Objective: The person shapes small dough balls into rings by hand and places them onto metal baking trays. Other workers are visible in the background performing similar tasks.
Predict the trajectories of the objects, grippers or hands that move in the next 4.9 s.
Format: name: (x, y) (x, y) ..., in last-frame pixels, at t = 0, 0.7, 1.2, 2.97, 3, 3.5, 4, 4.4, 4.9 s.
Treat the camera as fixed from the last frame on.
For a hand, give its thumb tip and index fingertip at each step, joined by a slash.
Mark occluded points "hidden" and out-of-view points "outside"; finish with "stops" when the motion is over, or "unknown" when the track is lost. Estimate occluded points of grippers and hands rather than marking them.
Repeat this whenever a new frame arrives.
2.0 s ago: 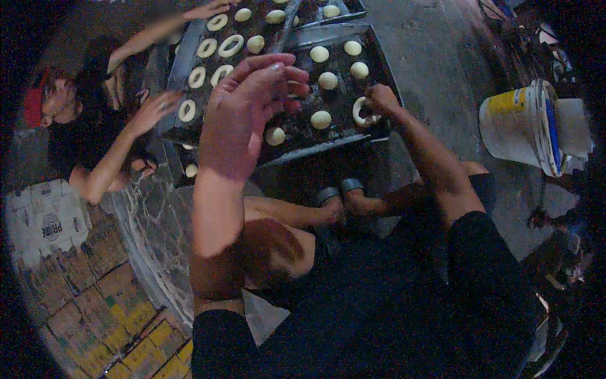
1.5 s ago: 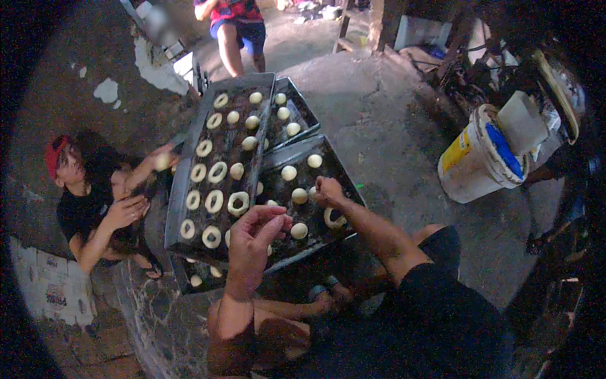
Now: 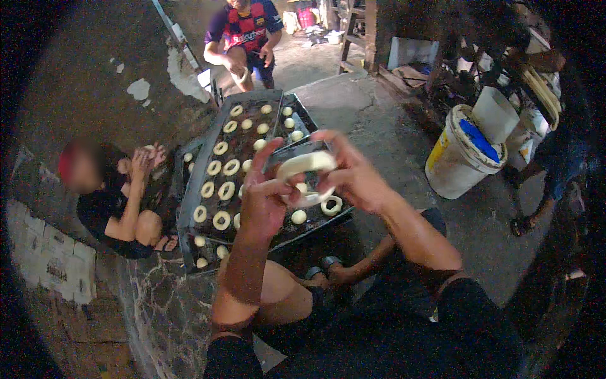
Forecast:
pale dough piece: (307, 176) (288, 159) (312, 175) hidden hidden hidden (319, 182) stops
pale dough piece: (313, 159) (313, 159) (313, 159) (312, 178) (310, 178) (290, 182) (273, 162) (314, 154) (311, 162)
left hand: (290, 188)/(287, 147) (267, 161)/(289, 166) (263, 176)/(267, 170) (296, 189)/(287, 163) (298, 189)/(294, 166) (264, 174)/(269, 151) (204, 163)/(231, 142) (226, 177)/(238, 166) (229, 182)/(239, 173)
right hand: (326, 188)/(313, 140) (315, 145)/(314, 147) (319, 180)/(323, 177) (319, 213)/(306, 184) (323, 214)/(306, 179) (308, 195)/(293, 177) (296, 148)/(293, 150) (309, 155)/(313, 151) (292, 170)/(291, 161)

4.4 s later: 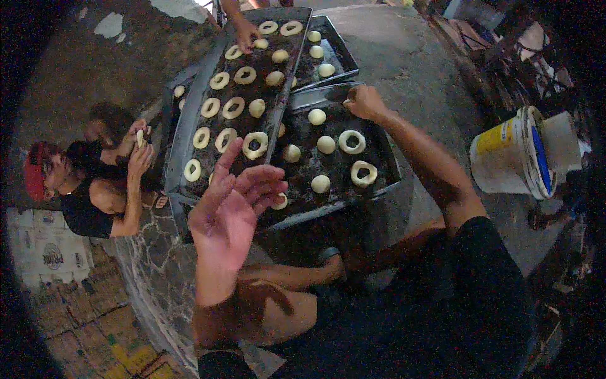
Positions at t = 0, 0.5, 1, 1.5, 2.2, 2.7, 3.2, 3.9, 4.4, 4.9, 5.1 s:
pale dough piece: (317, 117) (315, 117) (315, 180) (356, 201) (370, 226) (345, 188) (305, 158) (315, 117) stops
pale dough piece: (326, 144) (326, 144) (326, 144) (326, 144) (326, 144) (326, 144) (326, 144) (325, 148) (310, 159) (358, 213) (372, 210)
left hand: (220, 180)/(243, 142) (226, 195)/(245, 158) (319, 192)/(311, 160) (349, 207)/(338, 176) (351, 236)/(366, 209) (314, 210)/(321, 162) (236, 155)/(275, 143) (278, 196)/(292, 184) (315, 175)/(302, 152) (347, 216)/(342, 177) (369, 249)/(367, 182)
right hand: (344, 103)/(349, 98) (315, 114)/(315, 103) (319, 175)/(321, 144) (364, 213)/(376, 155) (395, 238)/(386, 172) (395, 236)/(392, 142) (329, 148)/(322, 143) (320, 123)/(324, 115) (320, 165)/(323, 140) (374, 230)/(407, 171) (383, 202)/(393, 168)

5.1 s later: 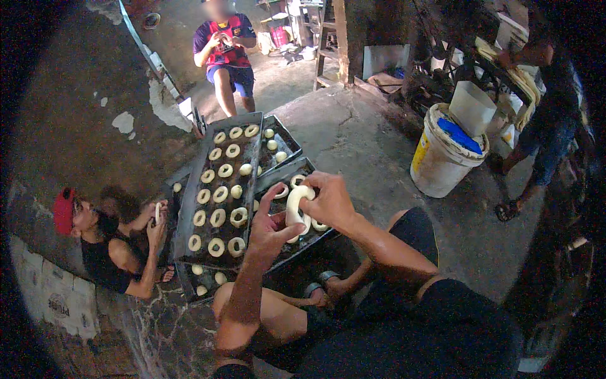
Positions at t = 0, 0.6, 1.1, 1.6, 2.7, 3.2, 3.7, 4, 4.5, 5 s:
pale dough piece: (298, 208) (286, 228) (282, 202) (266, 215) (284, 210) stops
pale dough piece: (291, 236) (291, 236) (291, 236) (291, 236) (287, 238) (276, 197) (283, 232) (258, 237) (225, 222) (271, 220)
left hand: (298, 225)/(286, 190) (263, 212)/(269, 197) (233, 215)/(251, 188) (215, 199)/(239, 194) (248, 205)/(254, 203) (284, 213)/(281, 195) (282, 219)/(257, 186) (273, 226)/(263, 192) (207, 207)/(226, 186) (212, 208)/(215, 201)
right hand: (300, 200)/(301, 182) (297, 217)/(278, 193) (292, 181)/(281, 160) (273, 198)/(272, 200) (290, 243)/(292, 236) (287, 204)/(287, 179) (299, 230)/(292, 214) (298, 227)/(279, 188) (278, 205)/(273, 199) (289, 225)/(294, 221)

